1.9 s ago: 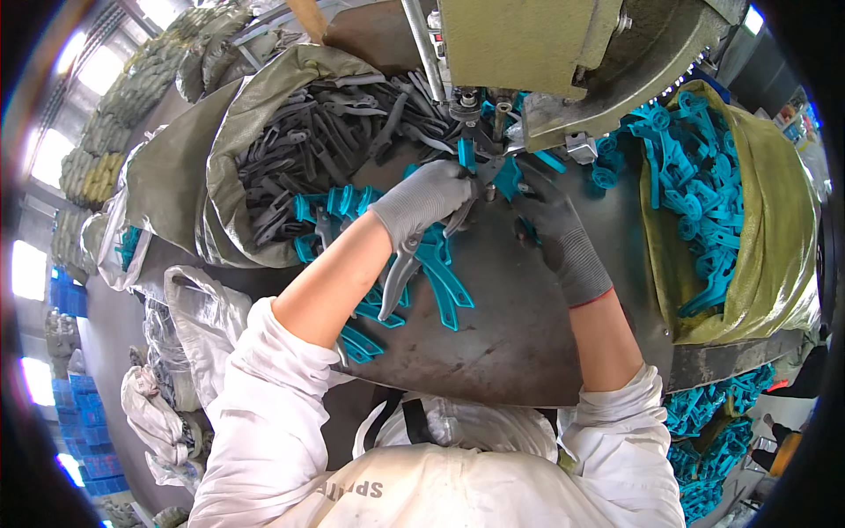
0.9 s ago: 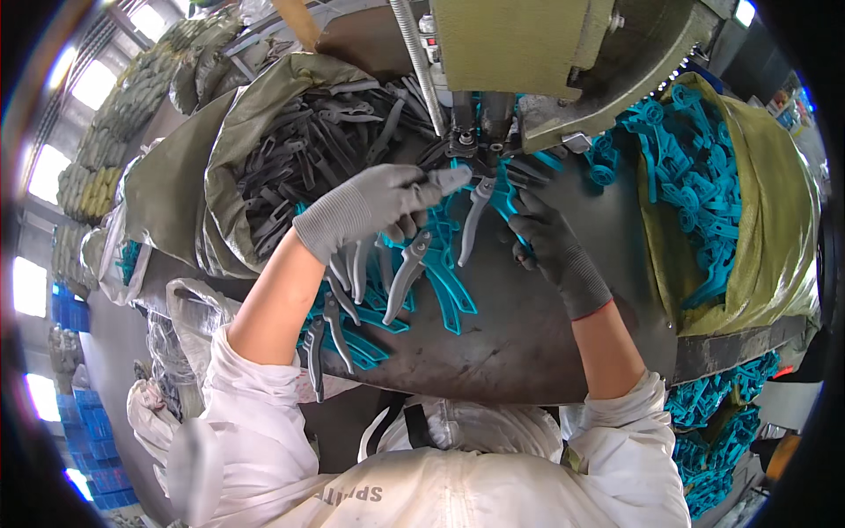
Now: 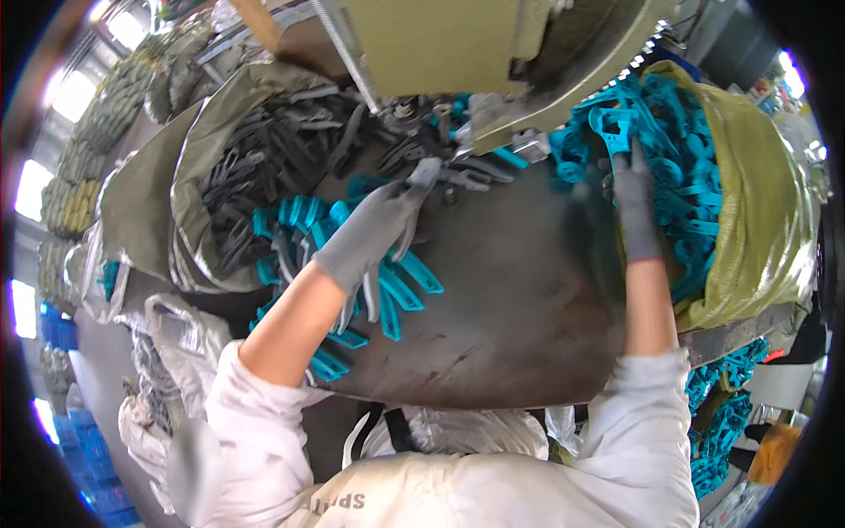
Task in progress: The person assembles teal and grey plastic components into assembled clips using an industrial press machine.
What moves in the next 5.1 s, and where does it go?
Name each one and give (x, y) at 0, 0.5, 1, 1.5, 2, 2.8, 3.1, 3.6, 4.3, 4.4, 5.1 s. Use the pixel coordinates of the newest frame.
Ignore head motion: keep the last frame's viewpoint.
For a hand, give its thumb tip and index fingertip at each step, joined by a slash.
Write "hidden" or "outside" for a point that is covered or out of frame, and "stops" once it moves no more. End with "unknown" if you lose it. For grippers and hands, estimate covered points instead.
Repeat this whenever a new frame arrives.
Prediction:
teal and grey clip: (393, 238) (393, 238) (393, 238) (393, 238) (393, 238) (393, 238) (376, 208) (354, 184) (338, 186) (359, 200) (431, 187)
bunch of teal and grey clips: (333, 251) (333, 251) (333, 251) (333, 251) (333, 251) (333, 251) (275, 270) (285, 252) (268, 236) (287, 252) (358, 259)
small bunch of teal and grey clips: (321, 350) (321, 350) (321, 350) (321, 350) (321, 350) (258, 321) (264, 313) (249, 288) (279, 268) (306, 286) (384, 293)
grey plastic lever: (416, 198) (421, 192) (425, 196) (442, 198) (443, 195) (441, 245) (407, 269) (396, 260) (377, 290) (398, 318) (443, 345)
teal plastic clip body: (614, 135) (498, 174) (472, 174) (463, 181) (471, 174) (437, 207) (392, 236) (378, 231) (362, 255) (395, 286) (454, 311)
left hand: (417, 196)/(423, 209) (442, 181)/(444, 190) (442, 206)/(448, 195) (426, 215)/(439, 203) (229, 268)/(236, 246) (302, 311)/(250, 302) (294, 305)/(251, 297) (278, 305)/(254, 277) (299, 286)/(288, 258) (331, 318)/(287, 280) (345, 368)/(307, 299)
right hand: (613, 153)/(618, 138) (498, 170)/(493, 154) (480, 193)/(471, 171) (469, 198)/(461, 169) (480, 196)/(475, 165) (456, 235)/(455, 206) (407, 240)/(413, 202) (381, 220)/(379, 200) (363, 229)/(352, 227) (393, 248)/(375, 249) (465, 285)/(448, 273)

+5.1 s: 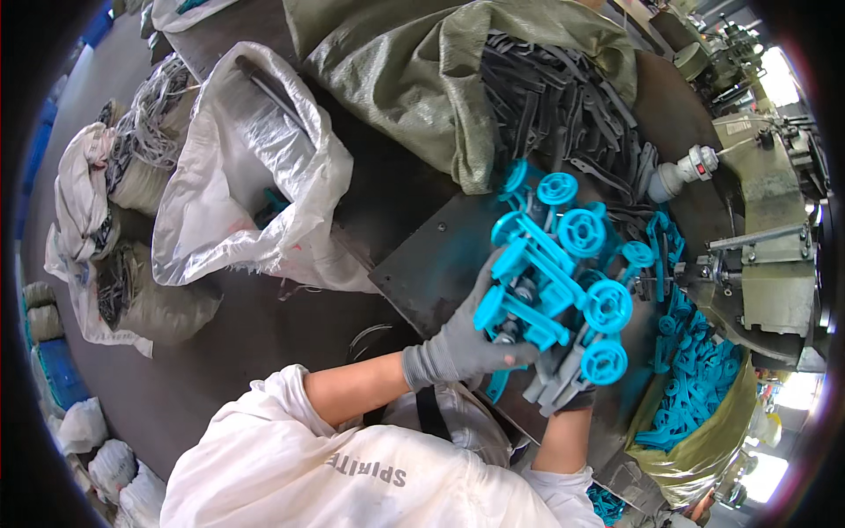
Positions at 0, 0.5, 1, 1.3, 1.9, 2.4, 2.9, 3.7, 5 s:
bunch of teal and grey clips: (568, 264) (589, 155) (252, 174) (261, 228) hidden hidden hidden hidden hidden
small bunch of teal and grey clips: (528, 290) (553, 217) (228, 192) (252, 236) hidden hidden hidden hidden hidden
grey plastic lever: (565, 376) (609, 343) hidden hidden hidden hidden hidden hidden hidden
teal plastic clip body: (598, 363) (668, 340) hidden hidden hidden hidden hidden hidden hidden
bunch of grey plastic levers: hidden hidden hidden hidden hidden (499, 110) (627, 247) (638, 251) (614, 207)
teal plastic clip body: hidden hidden hidden hidden hidden (677, 355) (658, 354) (686, 317) (692, 317)
left hand: (530, 358)/(509, 253) (533, 335)/(476, 166) (188, 189)/(212, 174) (262, 228)/(280, 224) (281, 297)/(280, 280) (482, 123)/(511, 125) (622, 257)/(633, 246) (643, 273)/(632, 266) (600, 230)/(592, 219)
right hand: (573, 334)/(565, 313) (574, 300)/(547, 278) (256, 174)/(280, 135) (365, 210)/(353, 159) (263, 205)/(264, 149) (617, 350)/(628, 333) (666, 342)/(665, 327) (654, 312)/(657, 290) (649, 309)/(650, 286)

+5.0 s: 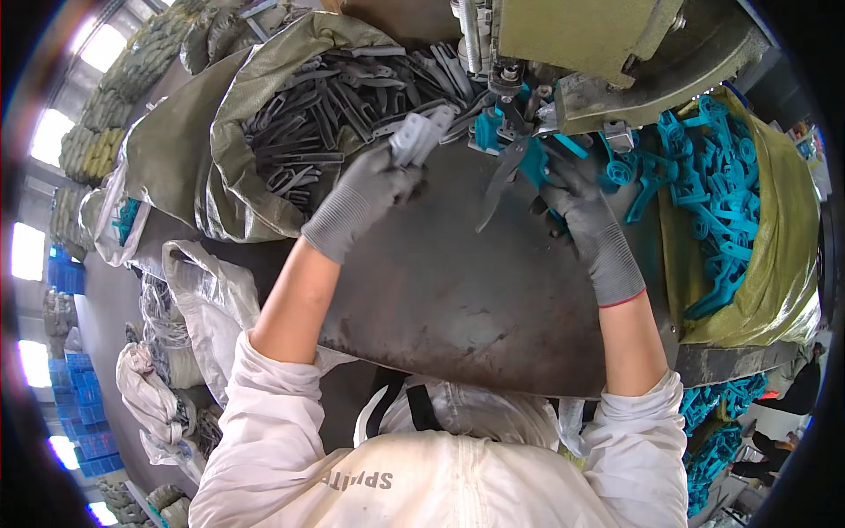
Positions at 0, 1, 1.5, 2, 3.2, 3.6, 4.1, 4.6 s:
bunch of grey plastic levers: (417, 137) (446, 196) (482, 144) (460, 130) (494, 170) (451, 176) (484, 144) (475, 149)
teal plastic clip body: (531, 161) (461, 223) stops
teal plastic clip body: hidden (654, 173) (577, 163) (535, 162) (460, 245) stops
teal plastic clip body: hidden hidden hidden hidden hidden (680, 149) (577, 157) (531, 165)
left hand: (415, 171)/(417, 164) (451, 200)/(455, 196) (493, 166)/(491, 166) (463, 158)/(463, 161) (494, 205)/(488, 166) (453, 200)/(452, 182) (494, 165)/(493, 151) (487, 175)/(485, 170)
right hand: (547, 185)/(544, 159) (635, 204)/(644, 190) (568, 171)/(564, 156) (534, 191)/(534, 164) (542, 204)/(540, 177) (696, 180)/(680, 168) (574, 172)/(573, 145) (529, 186)/(528, 156)

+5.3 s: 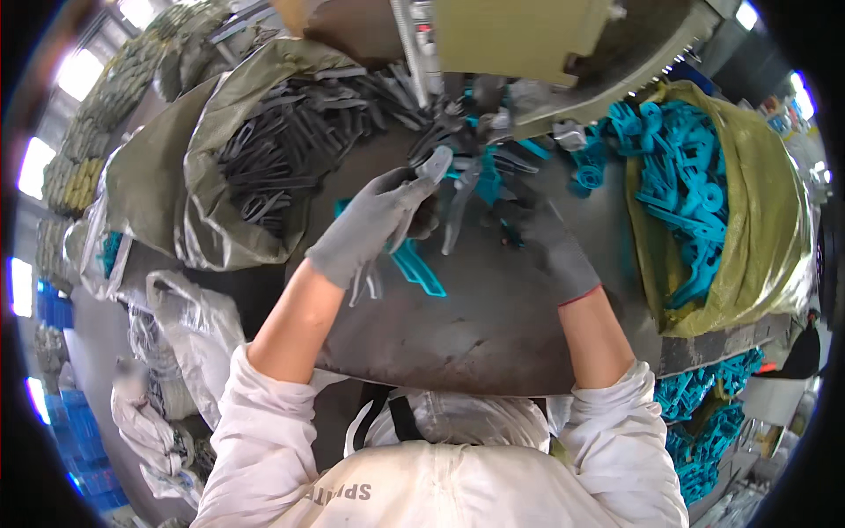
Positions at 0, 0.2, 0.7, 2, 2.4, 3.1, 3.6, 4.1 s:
bunch of grey plastic levers: (425, 182) (459, 179) (432, 183) hidden hidden hidden hidden hidden
teal plastic clip body: (488, 178) (486, 180) (389, 254) stops
teal plastic clip body: hidden hidden (662, 196) (488, 168) (481, 177) (410, 262) stops
grey plastic lever: hidden hidden (485, 170) (432, 170) (413, 156) (436, 191) (457, 177) (463, 192)
teal plastic clip body: hidden hidden hidden (592, 180) (592, 180) (600, 183) (500, 167) (488, 173)
left hand: (435, 177)/(441, 189) (461, 182)/(465, 189) (436, 192)/(439, 187) (425, 172)/(418, 155) (402, 165)/(396, 154) (445, 179)/(444, 196) (467, 170)/(471, 180) (338, 167)/(334, 163)
right hand: (495, 203)/(491, 198) (477, 204)/(477, 202) (679, 206)/(678, 203) (495, 196)/(493, 163) (493, 203)/(490, 175) (626, 187)/(618, 159) (509, 185)/(505, 158) (492, 197)/(484, 174)

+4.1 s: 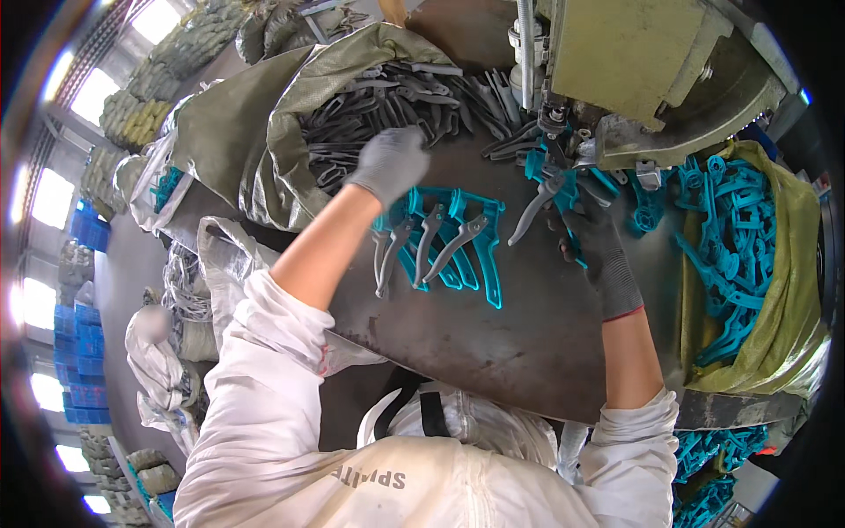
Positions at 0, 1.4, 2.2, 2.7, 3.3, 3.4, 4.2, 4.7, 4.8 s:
teal plastic clip body: (564, 191) (487, 255) (487, 255) (487, 255) (487, 255) (487, 255) hidden hidden hidden
grey plastic lever: (409, 136) (528, 216) (534, 194) (527, 203) (515, 188) (515, 195) hidden hidden hidden
teal plastic clip body: hidden (705, 250) (600, 192) (569, 190) (571, 187) (568, 193) (498, 244) stops
grey plastic lever: hidden hidden hidden hidden hidden (381, 124) (502, 212) (491, 203) (508, 208)
left hand: (420, 155)/(415, 151) (524, 218)/(518, 221) (554, 177)/(549, 197) (504, 196)/(515, 189) (410, 135)/(387, 109) (409, 134)/(383, 113) (510, 216)/(508, 218) (486, 228)/(494, 217) (501, 227)/(507, 219)
right hand: (562, 215)/(558, 192) (686, 257)/(692, 263) (604, 208)/(604, 185) (566, 221)/(569, 194) (551, 214)/(561, 180) (552, 217)/(560, 184) (666, 195)/(662, 174) (654, 229)/(657, 204) (654, 222)/(664, 198)

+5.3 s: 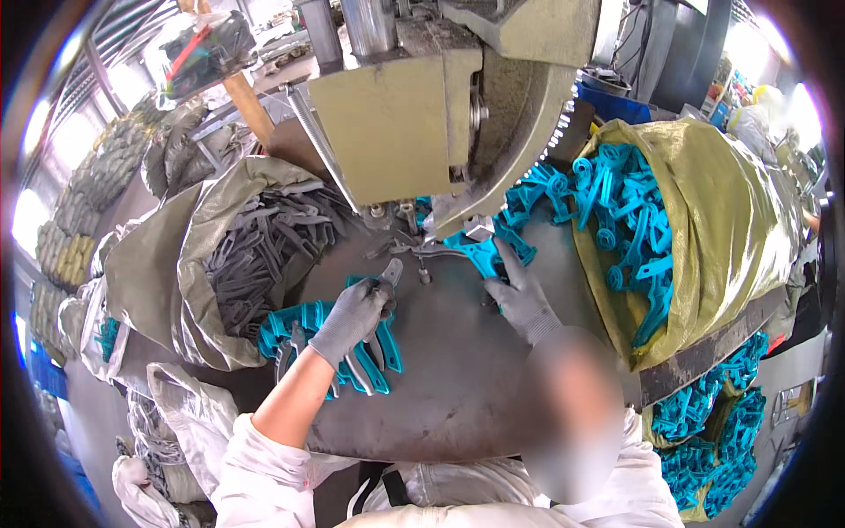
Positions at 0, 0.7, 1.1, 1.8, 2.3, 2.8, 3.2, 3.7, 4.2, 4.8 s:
grey plastic lever: (387, 284) (388, 283) (386, 280) (400, 289) (413, 301) (393, 326) (376, 345) (356, 369) stops
teal plastic clip body: (481, 255) (441, 260) (418, 264) (423, 270) (428, 278) (365, 345) stops
grey plastic lever: hidden hidden hidden (259, 245) (273, 245) (391, 290) (423, 290) (409, 288) (400, 290) (402, 275)
teal plastic clip body: hidden hidden hidden hidden hidden hidden (627, 259) (619, 257) (621, 250) (522, 234)
left hand: (384, 292)/(385, 296) (411, 262)/(419, 272) (417, 260)/(422, 274) (275, 255)/(259, 239) (273, 248)/(263, 250) (389, 304)/(391, 288) (421, 300)/(422, 304) (408, 303)/(410, 312) (390, 316)/(391, 308) (400, 276)/(403, 283)
right hand: (485, 280)/(493, 242) (467, 258)/(466, 236) (457, 272)/(456, 241) (442, 280)/(437, 261) (447, 287)/(443, 260) (500, 272)/(525, 226) (615, 276)/(643, 244) (613, 267)/(624, 248) (610, 252)/(620, 243) (527, 269)/(538, 229)

